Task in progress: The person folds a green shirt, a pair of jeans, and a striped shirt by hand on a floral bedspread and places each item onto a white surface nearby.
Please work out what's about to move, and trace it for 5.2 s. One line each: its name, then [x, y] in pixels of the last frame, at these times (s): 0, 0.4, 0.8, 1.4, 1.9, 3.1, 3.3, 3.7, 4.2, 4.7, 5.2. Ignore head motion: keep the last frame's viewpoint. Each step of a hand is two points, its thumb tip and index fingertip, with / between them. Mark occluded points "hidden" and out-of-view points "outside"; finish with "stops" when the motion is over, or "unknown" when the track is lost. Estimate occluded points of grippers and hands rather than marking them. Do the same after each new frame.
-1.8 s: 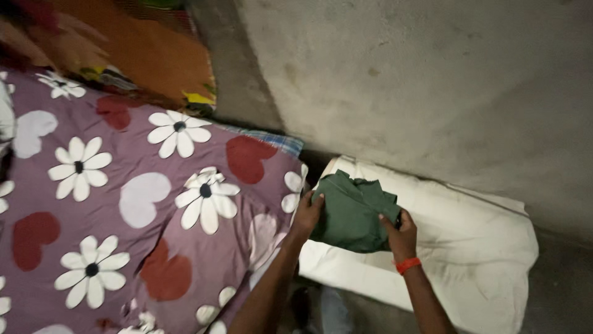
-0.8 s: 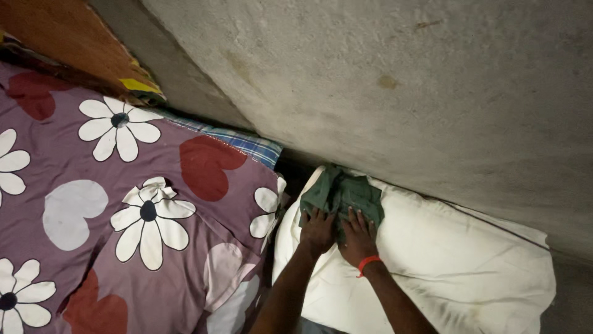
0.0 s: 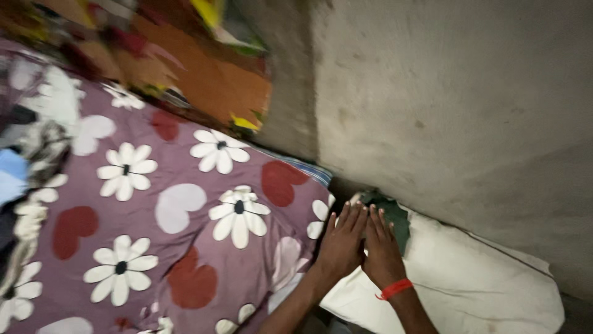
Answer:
left hand: [360, 247]/[364, 209] [349, 315]/[349, 258] outside unknown
right hand: [362, 247]/[365, 209] [361, 300]/[355, 249] outside unknown

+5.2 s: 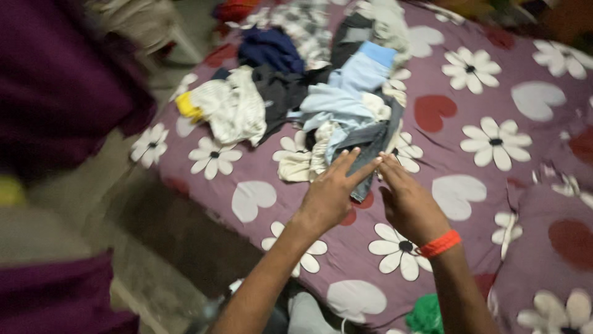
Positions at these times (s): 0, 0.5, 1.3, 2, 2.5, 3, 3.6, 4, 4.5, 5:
gray-blue jeans: [371, 144] [371, 144] [356, 176] [332, 226] [312, 223] [332, 225] [345, 263] [335, 258] [384, 268] [367, 276]
cream striped shirt: [374, 106] [374, 106] [374, 106] [374, 106] [374, 106] [306, 166] [303, 171] stops
left hand: [345, 197]/[378, 159] [336, 170]/[356, 150] [343, 167]/[347, 156] [293, 286]/[296, 283] [308, 211]/[310, 194] [314, 168]/[307, 166] [331, 259]/[329, 237] [325, 247]/[338, 248] [288, 313]/[303, 267] [280, 246]/[281, 221]
right hand: [385, 193]/[380, 160] [346, 173]/[360, 156] [373, 167]/[378, 165] [333, 294]/[342, 292] [324, 214]/[346, 207] [332, 259]/[334, 259] [354, 286]/[373, 282] [340, 252]/[345, 249] [347, 249]/[352, 249] [346, 251]/[348, 250]

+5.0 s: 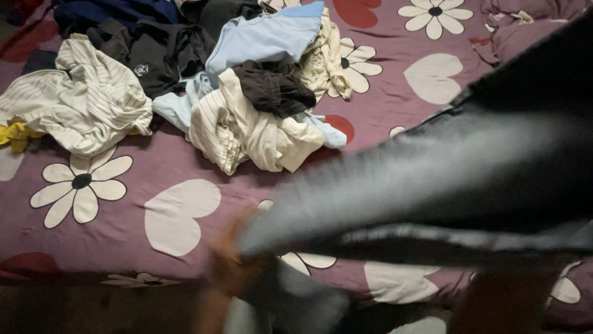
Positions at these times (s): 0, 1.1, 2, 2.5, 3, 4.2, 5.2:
gray-blue jeans: [435, 190] [368, 206] [357, 213] [357, 217] [362, 208] [365, 214] [365, 214]
left hand: [283, 231]/[262, 189] [292, 240]/[297, 230] [263, 232]/[264, 210] [274, 171]/[259, 161] [271, 155]/[254, 148] [242, 156]/[233, 138] [322, 178]/[318, 150]
right hand: [371, 188]/[371, 187] [388, 274]/[387, 253] [501, 260]/[502, 251] [500, 161]/[527, 158] [452, 153]/[481, 130] [323, 182]/[333, 159] [442, 153]/[468, 143]

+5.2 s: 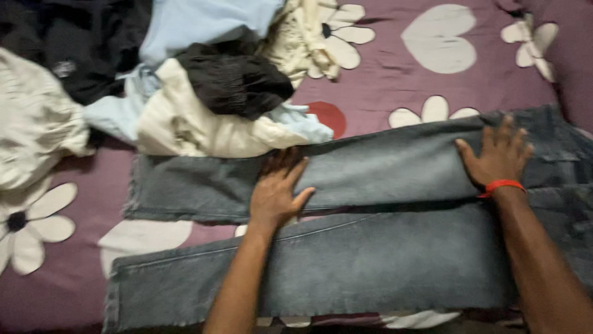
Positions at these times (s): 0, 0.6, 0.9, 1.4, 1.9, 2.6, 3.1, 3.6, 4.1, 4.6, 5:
gray-blue jeans: [371, 218] [371, 218] [371, 218] [371, 218] [371, 218] [371, 218] [372, 210] [377, 197] [360, 179] stops
left hand: [314, 191]/[306, 156] [309, 186]/[308, 158] [289, 191]/[279, 160] [211, 181]/[171, 169] [210, 178]/[174, 166] [219, 204]/[195, 185] [215, 317]/[208, 283] [164, 238]/[165, 226] [220, 167]/[213, 154] [323, 198]/[323, 163] [323, 197]/[322, 161]
right hand: [457, 142]/[487, 126] [319, 179]/[329, 161] [319, 177]/[330, 161] [318, 180]/[328, 162] [449, 231]/[471, 203] [513, 255]/[547, 257] [549, 270]/[567, 279] [541, 200]/[555, 197] [467, 131]/[490, 125] [372, 179]/[385, 147] [438, 161]/[464, 139]

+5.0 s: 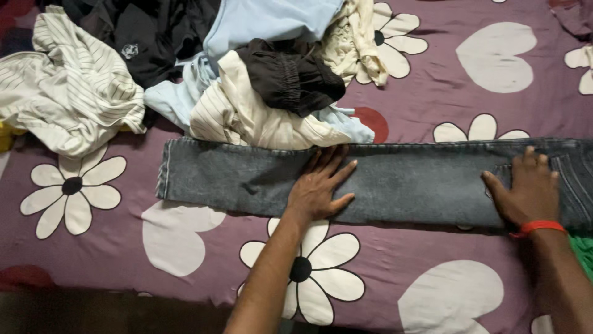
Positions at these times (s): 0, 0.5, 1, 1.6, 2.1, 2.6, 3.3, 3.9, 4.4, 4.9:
gray-blue jeans: [394, 184] [394, 184] [394, 184] [389, 187] [410, 186] [429, 181] [425, 192] [416, 213] [429, 219] [446, 202]
left hand: [354, 197]/[356, 161] [345, 187]/[353, 154] [309, 188]/[304, 167] [191, 177]/[202, 173] [307, 214]/[301, 192] [349, 217]/[337, 173] [332, 219]/[331, 188] [243, 238]/[244, 237] [335, 298]/[329, 270] [363, 238]/[349, 202]
right hand: [479, 175]/[510, 156] [347, 185]/[349, 168] [343, 183]/[347, 173] [344, 182]/[347, 173] [346, 188]/[352, 172] [372, 178]/[376, 165] [338, 203]/[340, 193] [323, 245]/[319, 228] [339, 274]/[346, 263] [366, 221]/[384, 199]

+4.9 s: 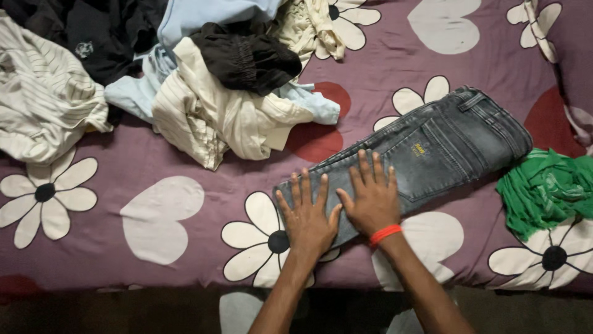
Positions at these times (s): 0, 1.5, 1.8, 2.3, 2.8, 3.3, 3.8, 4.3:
gray-blue jeans: [412, 162] [371, 203] [369, 204] [369, 204] [369, 204] [369, 204] [369, 204] [360, 191]
left hand: [341, 208]/[324, 174] [374, 247]/[359, 203] [384, 213]/[378, 169] [373, 226]/[365, 183] [358, 214]/[341, 171] [356, 208]/[340, 166] [357, 201]/[341, 161] [330, 203]/[303, 173]
right hand: [343, 191]/[357, 168] [396, 246]/[419, 229] [412, 217]/[433, 200] [378, 194]/[390, 174] [372, 184]/[383, 169] [376, 179]/[382, 171] [373, 168]/[390, 146] [363, 173]/[391, 148]

